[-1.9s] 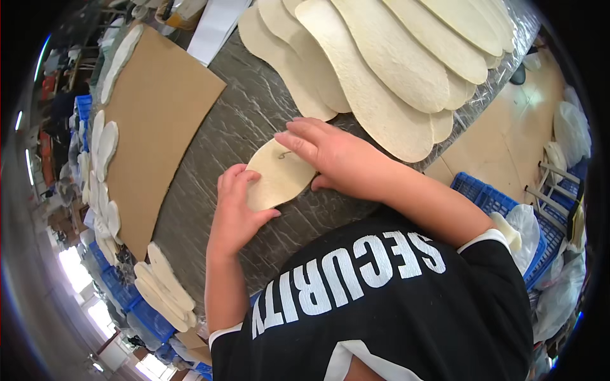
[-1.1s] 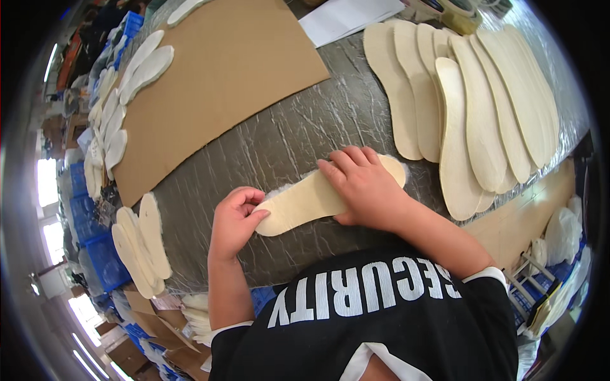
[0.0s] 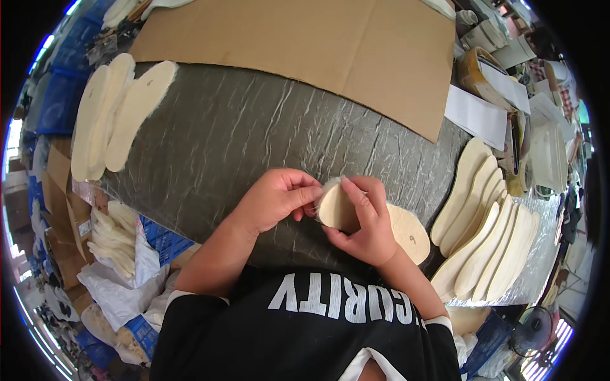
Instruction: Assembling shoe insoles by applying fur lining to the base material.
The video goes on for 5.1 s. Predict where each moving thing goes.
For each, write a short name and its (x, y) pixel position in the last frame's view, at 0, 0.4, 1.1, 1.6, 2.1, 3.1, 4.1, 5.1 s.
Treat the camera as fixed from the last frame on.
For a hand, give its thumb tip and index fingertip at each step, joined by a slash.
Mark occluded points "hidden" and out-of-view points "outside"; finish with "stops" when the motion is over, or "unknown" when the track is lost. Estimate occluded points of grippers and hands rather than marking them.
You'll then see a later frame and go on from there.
cream insole with white fur lining attached: (370, 220) (373, 220) (375, 223) (369, 220) (353, 232) (357, 236) (357, 240) (345, 242)
left hand: (319, 191)/(322, 195) (320, 197)/(322, 203) (324, 203)/(325, 205) (292, 183)/(290, 182) (306, 192)/(307, 193) (322, 203)/(326, 207) (318, 219)/(316, 220) (299, 232)/(291, 223)
right hand: (329, 225)/(338, 181) (334, 228)/(350, 193) (340, 226)/(347, 215) (425, 242)/(412, 243) (336, 208)/(339, 200) (343, 210)/(345, 201) (336, 218)/(347, 199) (320, 238)/(330, 221)

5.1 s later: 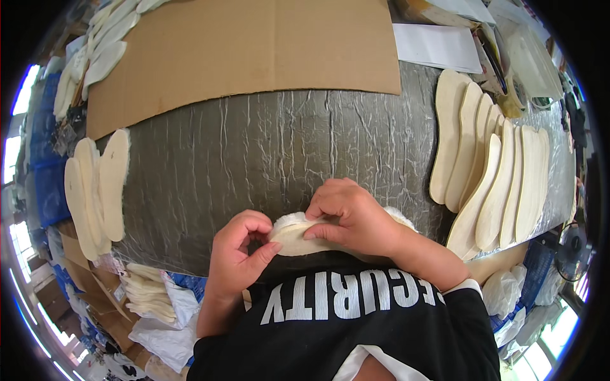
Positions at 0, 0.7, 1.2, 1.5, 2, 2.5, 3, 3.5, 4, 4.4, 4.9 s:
cream insole with white fur lining attached: (334, 237) (333, 236) (337, 210) (354, 231) (363, 254) (349, 261) (338, 252) (333, 254) (332, 223) (329, 226) (107, 185)
left hand: (283, 244)/(273, 237) (270, 229)/(264, 218) (260, 222)/(241, 170) (314, 232)/(294, 203) (313, 250)/(307, 222) (320, 272)/(308, 232) (272, 248)/(266, 233) (259, 248)/(252, 234) (261, 203)/(256, 198) (267, 212)/(258, 204) (122, 228)/(113, 225)
right hand: (307, 241)/(312, 221) (325, 234)/(317, 210) (322, 179)/(321, 188) (312, 194)/(307, 207) (317, 230)/(312, 230) (333, 259)/(339, 247) (365, 272)/(348, 237) (367, 258)/(363, 240) (337, 257)/(332, 197) (389, 224)/(395, 178) (381, 212)/(382, 197)

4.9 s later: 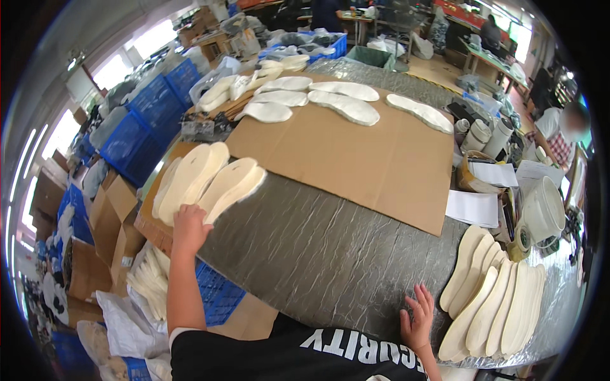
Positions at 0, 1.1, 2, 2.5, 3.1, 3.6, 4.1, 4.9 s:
cream insole base marked 6: (515, 309) (515, 309) (510, 308) (534, 278) (320, 216) (348, 265) (362, 278) (359, 275)
white fur insole lining: (265, 112) (306, 137) (457, 304) (457, 304) (392, 268) (352, 299) (367, 299) (373, 298)
left hand: (209, 223)/(206, 215) (315, 158)/(313, 158) (468, 337)/(483, 331) (490, 301)/(522, 261) (310, 246)/(293, 206) (324, 291)/(315, 246) (330, 306)/(322, 262) (327, 303)/(318, 262)
right hand: (400, 313)/(405, 302) (399, 297)/(407, 285) (498, 349)/(501, 345) (536, 315)/(539, 313) (363, 275)/(384, 246) (344, 321)/(331, 305) (347, 317)/(346, 312) (363, 325)/(371, 314)

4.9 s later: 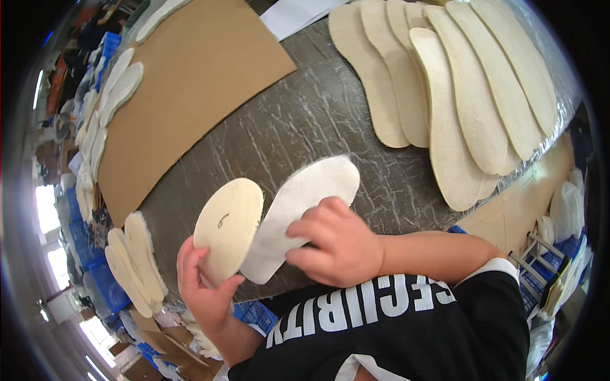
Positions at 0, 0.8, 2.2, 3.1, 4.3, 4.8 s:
cream insole base marked 6: (225, 238) (313, 199) (316, 199) stops
left hand: (246, 279)/(204, 251) (298, 258)/(272, 223) (301, 256)/(279, 223) (306, 251)/(286, 215) stops
right hand: (306, 262)/(293, 253) (363, 193)/(340, 178) (361, 189)/(339, 176) (354, 257)/(343, 246) (343, 264)/(338, 252) (343, 264)/(335, 251)

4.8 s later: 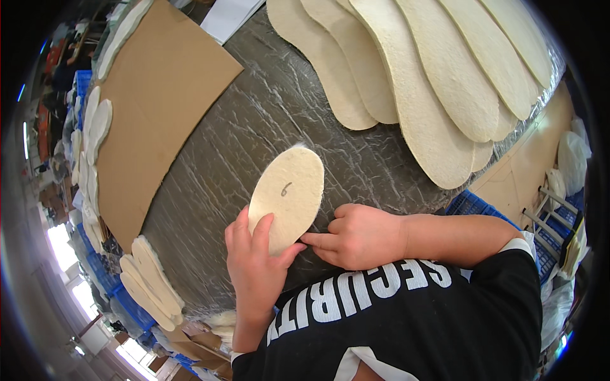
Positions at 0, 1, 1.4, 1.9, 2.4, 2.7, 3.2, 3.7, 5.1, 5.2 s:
cream insole base marked 6: (285, 205) (296, 219) (306, 223) (310, 220) (283, 224) (275, 225) (278, 219) (284, 218) (287, 215) (281, 218)
white fur insole lining: hidden (289, 211) (305, 218) (313, 208) (286, 217) (267, 223) (286, 210) (276, 214) (281, 208) (276, 211)
left hand: (298, 250)/(269, 218) (260, 256)/(252, 250) (226, 243)/(232, 233) (288, 264)/(294, 261) (261, 244)/(261, 242) (240, 245)/(261, 243) (264, 234)/(272, 236) unknown
right hand: (335, 258)/(325, 246) (344, 249)/(283, 211) (286, 237)/(263, 229) (303, 247)/(289, 246) (267, 240)/(271, 233) (255, 228)/(263, 226) (260, 226)/(267, 222) (260, 218)/(266, 215) (271, 221)/(268, 207) (275, 223)/(269, 202)

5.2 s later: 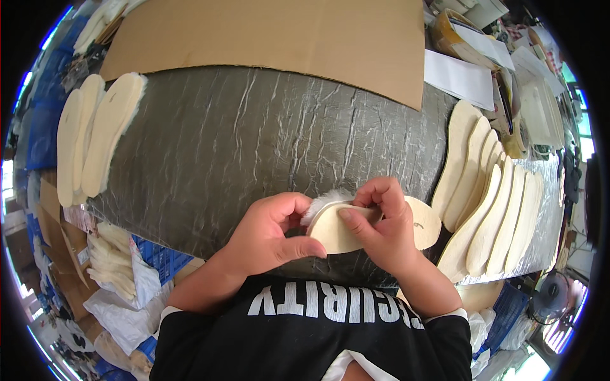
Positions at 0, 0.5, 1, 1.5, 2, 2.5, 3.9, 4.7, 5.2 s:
cream insole base marked 6: (372, 225) (369, 233) (371, 236) (370, 237) (367, 229) (364, 235) (347, 266) (346, 254) (342, 234)
white fur insole lining: (364, 214) (364, 224) (365, 226) (365, 227) (361, 219) (360, 225) (344, 276) (342, 264) (343, 232)
left hand: (318, 233)/(320, 224) (307, 222)/(309, 225) (309, 216)/(310, 219) (315, 221)/(315, 225) (308, 253)/(300, 233) (313, 251)/(308, 214) (302, 274)/(302, 243) (291, 228)/(294, 221) (316, 242)/(319, 191)
right hand: (339, 218)/(355, 201) (327, 243)/(344, 231) (333, 239)/(346, 229) (331, 236)/(346, 229) (339, 242)/(359, 199) (344, 247)/(353, 226) (320, 233)/(306, 250) (321, 254)/(330, 251) (307, 269)/(328, 204)

